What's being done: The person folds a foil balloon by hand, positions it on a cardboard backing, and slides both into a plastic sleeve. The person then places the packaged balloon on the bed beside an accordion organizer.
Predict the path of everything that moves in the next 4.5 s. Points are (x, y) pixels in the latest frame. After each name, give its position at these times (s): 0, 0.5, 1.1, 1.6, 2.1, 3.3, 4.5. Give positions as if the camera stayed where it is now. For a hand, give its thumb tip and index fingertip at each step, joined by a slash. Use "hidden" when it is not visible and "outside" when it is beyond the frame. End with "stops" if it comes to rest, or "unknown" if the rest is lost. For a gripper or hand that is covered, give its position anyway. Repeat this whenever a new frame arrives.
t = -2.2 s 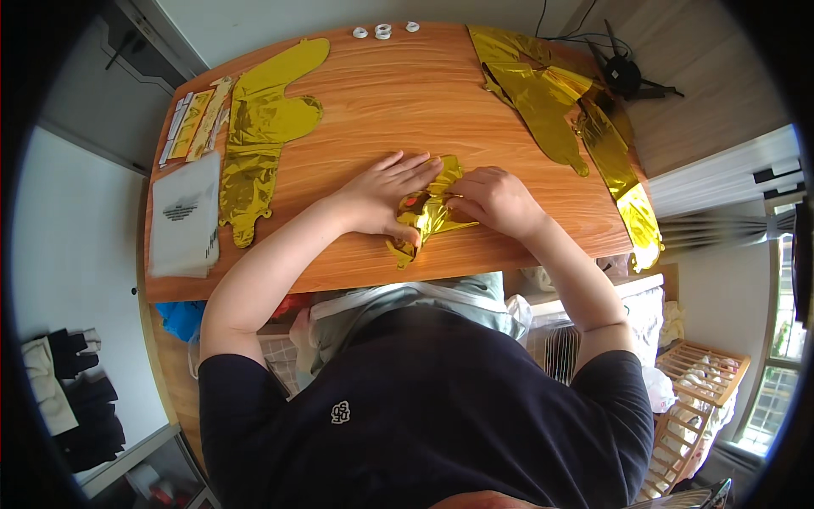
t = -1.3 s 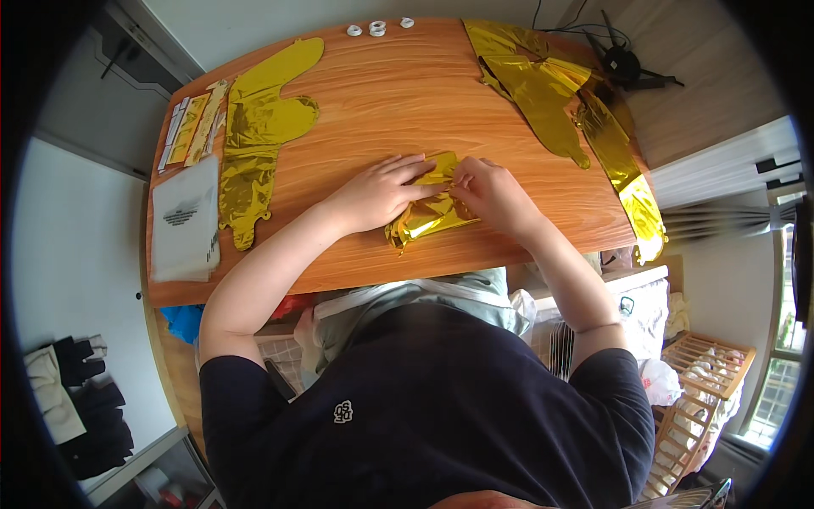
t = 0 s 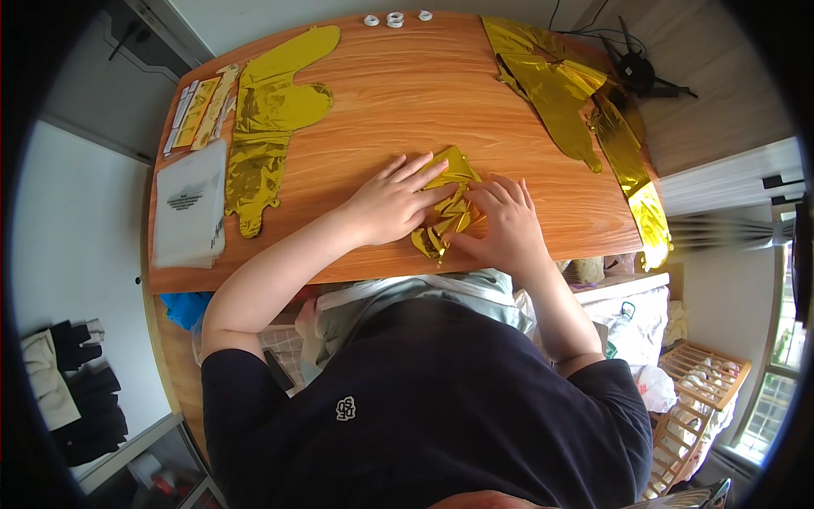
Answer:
folded gold foil balloon: (443, 204) (437, 209) (406, 153) (403, 104) (430, 129) (361, 173) (296, 288)
gray door with black handle: (108, 70) (108, 70) (108, 70) hidden outside hidden (84, 185)
left hand: (426, 212)/(452, 187) (423, 227)/(436, 189) (143, 5)/outside (144, 21)/(132, 17) (144, 12)/(131, 15) (62, 152)/(51, 157) (82, 293)/(77, 288)
right hand: (452, 232)/(472, 194) (427, 220)/(433, 181) (397, 186)/(407, 140) (396, 122)/(396, 94) (413, 151)/(407, 129) (350, 209)/(358, 154) (294, 314)/(304, 267)

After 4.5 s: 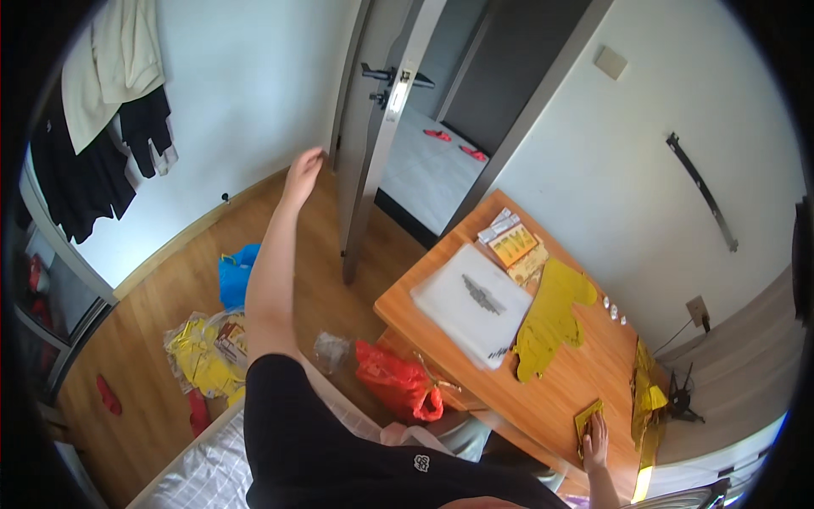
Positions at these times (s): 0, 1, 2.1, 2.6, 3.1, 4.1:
folded gold foil balloon: (590, 428) (623, 444) (629, 434) stops
left hand: (329, 160)/(328, 146) (625, 440)/(638, 430) unknown
right hand: (587, 439)/(596, 420) (619, 457)/(624, 438) (625, 459)/(626, 463) (622, 461)/(630, 451) (621, 464)/(627, 452) (633, 446)/(633, 441)

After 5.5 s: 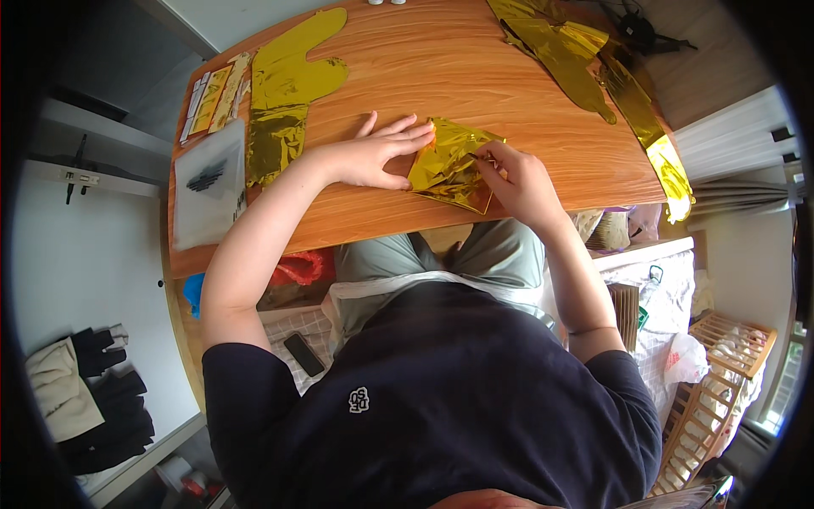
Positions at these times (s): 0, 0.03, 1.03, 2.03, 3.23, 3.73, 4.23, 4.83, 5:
folded gold foil balloon: (455, 165) (455, 165) (457, 163) (448, 162) (437, 170) stops
left hand: (404, 188)/(433, 134) (404, 188)/(433, 134) (469, 221)/(458, 161) (435, 227)/(438, 158) (448, 208)/(455, 147) (435, 189)/(451, 145) (432, 175)/(449, 140) (422, 140)/(438, 133) (420, 138)/(434, 130)
right hand: (481, 167)/(481, 157) (481, 166)/(481, 155) (479, 148)/(482, 146) (463, 205)/(459, 174) (459, 204)/(454, 190) (448, 192)/(443, 178) (459, 173)/(455, 155) (472, 168)/(476, 137) (472, 171)/(473, 140)

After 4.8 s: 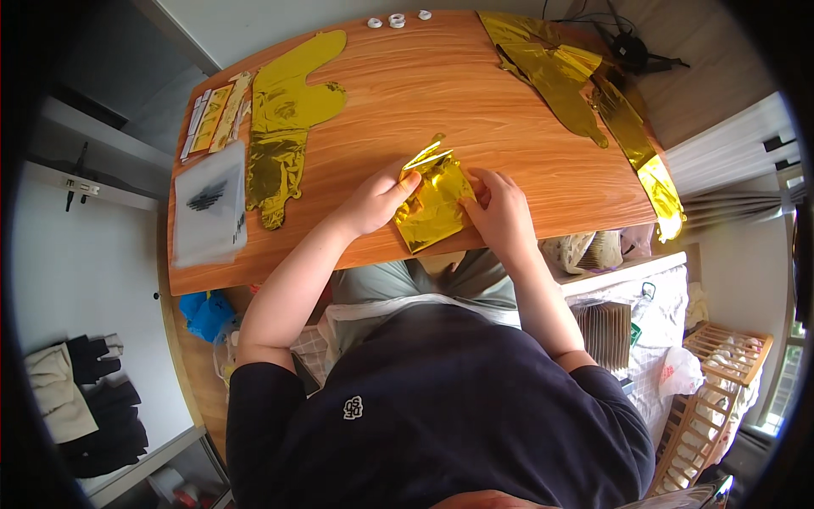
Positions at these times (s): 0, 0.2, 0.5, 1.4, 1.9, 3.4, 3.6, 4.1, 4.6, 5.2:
folded gold foil balloon: (432, 201) (431, 201) (430, 201) (432, 200) (432, 202) (433, 196) (432, 197) (431, 202) (432, 210) (439, 221)
left hand: (420, 174)/(436, 165) (419, 171)/(432, 162) (419, 174)/(432, 163) (426, 214)/(447, 177) (441, 223)/(454, 185) (450, 226)/(470, 207) (449, 228)/(465, 206) (449, 231)/(461, 212) (443, 231)/(462, 218) (447, 238)/(468, 170)
right hand: (468, 200)/(473, 169) (467, 203)/(469, 173) (463, 202)/(451, 185) (477, 208)/(480, 192) (486, 222)/(479, 207) (495, 228)/(491, 212) (491, 233)/(486, 216) (481, 229)/(476, 215) (483, 228)/(476, 221) (475, 232)/(460, 221)

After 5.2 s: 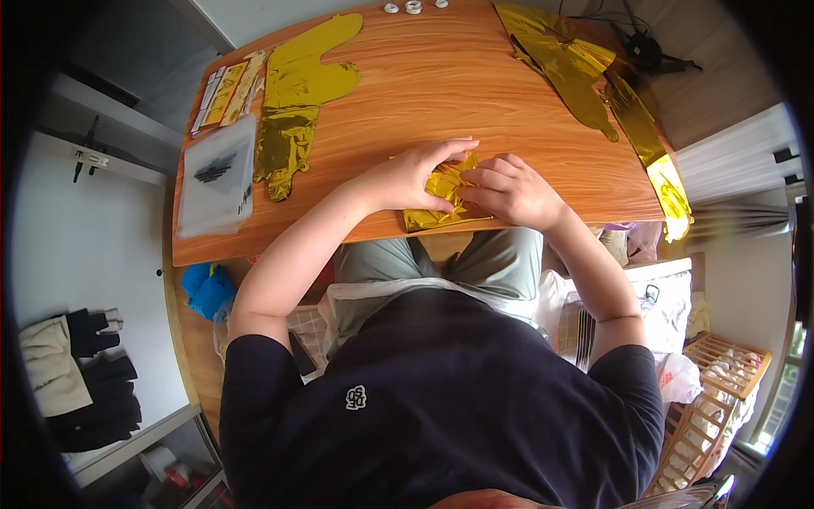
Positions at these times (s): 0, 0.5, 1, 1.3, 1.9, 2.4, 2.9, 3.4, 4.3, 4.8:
folded gold foil balloon: (443, 191) (429, 190) (422, 188) (421, 186) (431, 180) (434, 176) (429, 178) (426, 179) (421, 180) (419, 181)
left hand: (451, 210)/(473, 143) (420, 217)/(416, 182) (389, 202)/(376, 185) (400, 185)/(382, 174) (409, 159)/(401, 137) (415, 162)/(416, 152) (407, 158)/(389, 133) (393, 190)/(383, 179) (383, 200)/(375, 187) (379, 200)/(371, 189)
right hand: (478, 205)/(463, 191) (458, 209)/(442, 188) (439, 206)/(431, 190) (446, 183)/(456, 181) (458, 160)/(467, 167) (459, 156)/(469, 166) (447, 181)/(452, 176) stops

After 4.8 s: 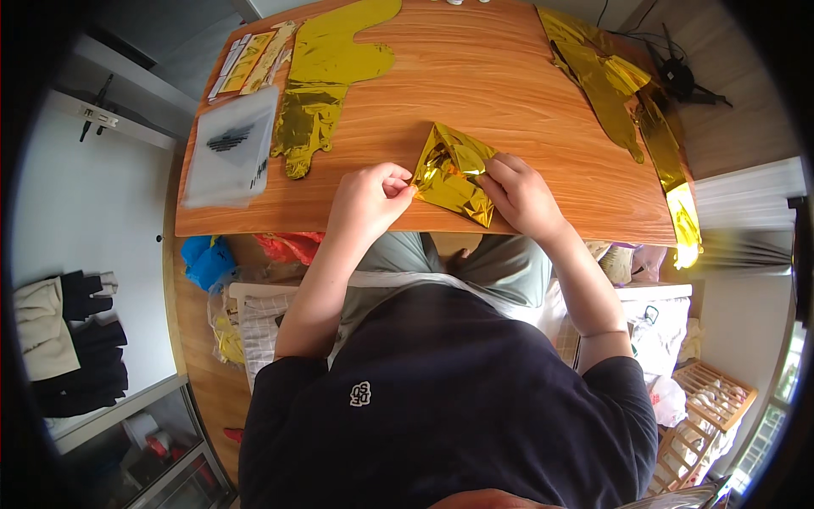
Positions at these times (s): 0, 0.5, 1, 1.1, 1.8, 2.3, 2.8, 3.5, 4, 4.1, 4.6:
folded gold foil balloon: (457, 174) (455, 173) (443, 179) (443, 179) (437, 182) (435, 182) (434, 181) (433, 179) (435, 175) (434, 175) (442, 178)
left hand: (411, 189)/(404, 176) (414, 184)/(407, 177) (404, 189)/(397, 186) (403, 190)/(396, 186) (402, 229)/(395, 208) (403, 234)/(389, 203) (404, 236)/(390, 204) (401, 236)/(400, 208) (402, 233)/(400, 207) (403, 233)/(401, 206) (413, 192)/(409, 182)
right hand: (483, 181)/(489, 177) (483, 178)/(482, 164) (436, 193)/(425, 162) (431, 189)/(424, 159) (412, 185)/(408, 179) (412, 185)/(408, 179) (415, 188)/(412, 181) (420, 194)/(420, 187) (429, 199)/(422, 192) (427, 199)/(414, 190) (446, 195)/(441, 183)

